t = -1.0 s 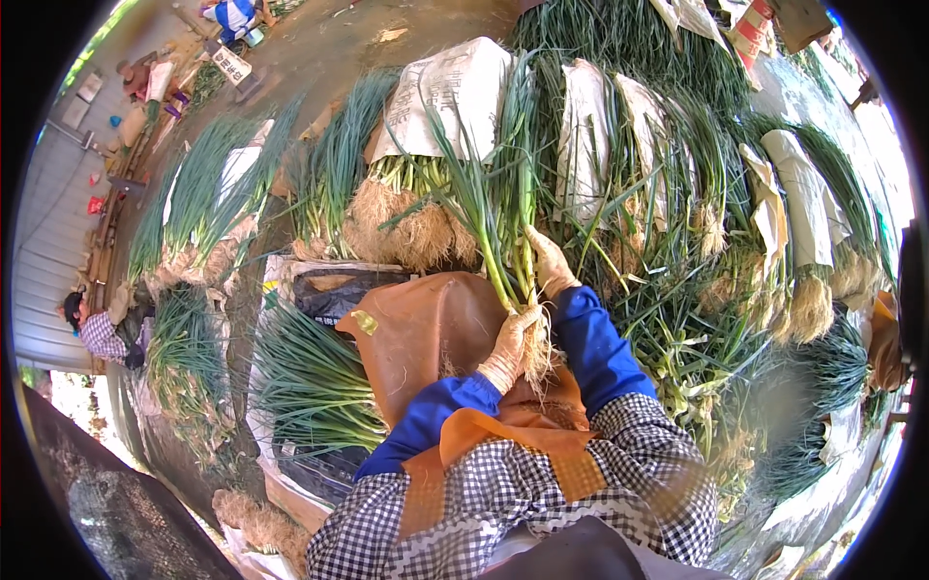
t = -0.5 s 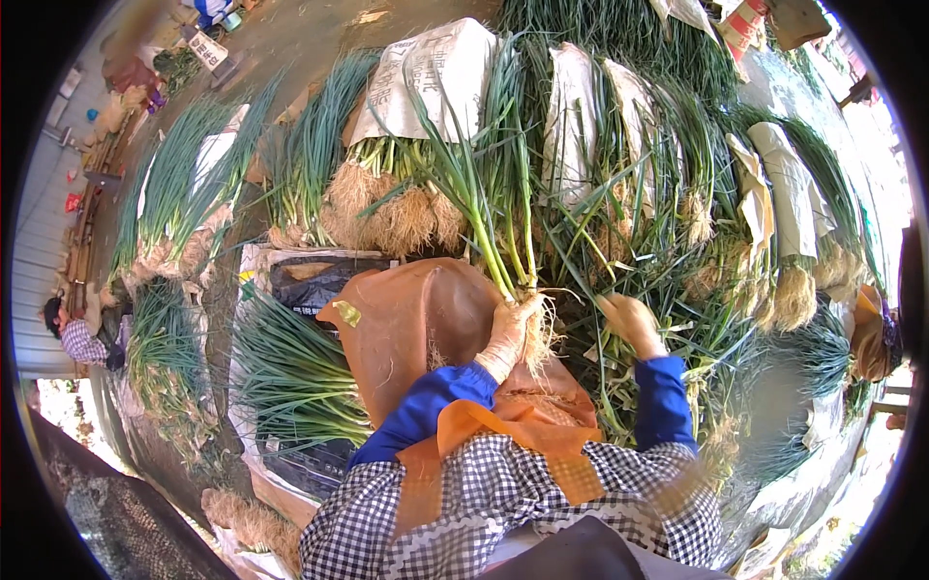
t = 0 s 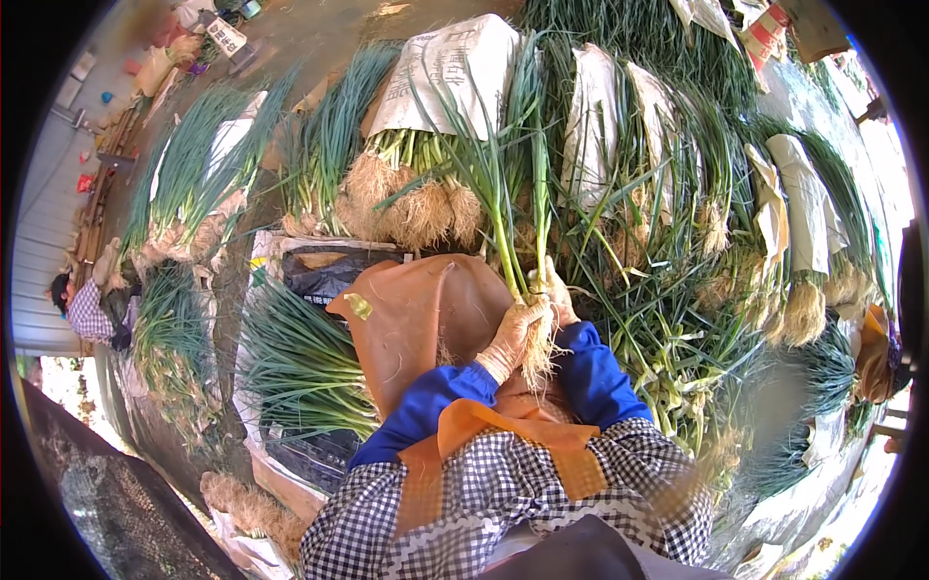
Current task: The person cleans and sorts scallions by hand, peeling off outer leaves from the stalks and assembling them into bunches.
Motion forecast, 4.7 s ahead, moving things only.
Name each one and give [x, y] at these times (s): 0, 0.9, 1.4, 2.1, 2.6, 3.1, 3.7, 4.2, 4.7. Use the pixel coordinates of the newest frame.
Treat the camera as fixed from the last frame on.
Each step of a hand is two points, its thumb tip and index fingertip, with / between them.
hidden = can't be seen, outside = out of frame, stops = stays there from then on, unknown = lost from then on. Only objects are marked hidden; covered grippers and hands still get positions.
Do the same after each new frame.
bunch of peeled scallions: [520, 239] [512, 244] [511, 228] [482, 221] [505, 181] [500, 200] [527, 235] [520, 239] [537, 238]
small bunch of scallions with roots: [705, 174] [705, 174] [705, 174] [705, 174] [705, 174] [684, 184] [569, 240] [565, 243] [572, 239]
left hand: [542, 303]/[546, 301] [542, 305]/[536, 299] [517, 279]/[521, 280] [510, 290]/[516, 266] [530, 244]/[544, 233] [535, 271]/[531, 248] [567, 302]/[568, 291] [556, 298]/[562, 293] [573, 308]/[578, 300]
right hand: [542, 265]/[531, 273] [568, 341]/[581, 346] [547, 268]/[544, 271] [590, 319]/[587, 310] [719, 318]/[725, 318] [663, 220]/[667, 218] [574, 291]/[575, 289] [603, 271]/[598, 288] [568, 249]/[572, 248]

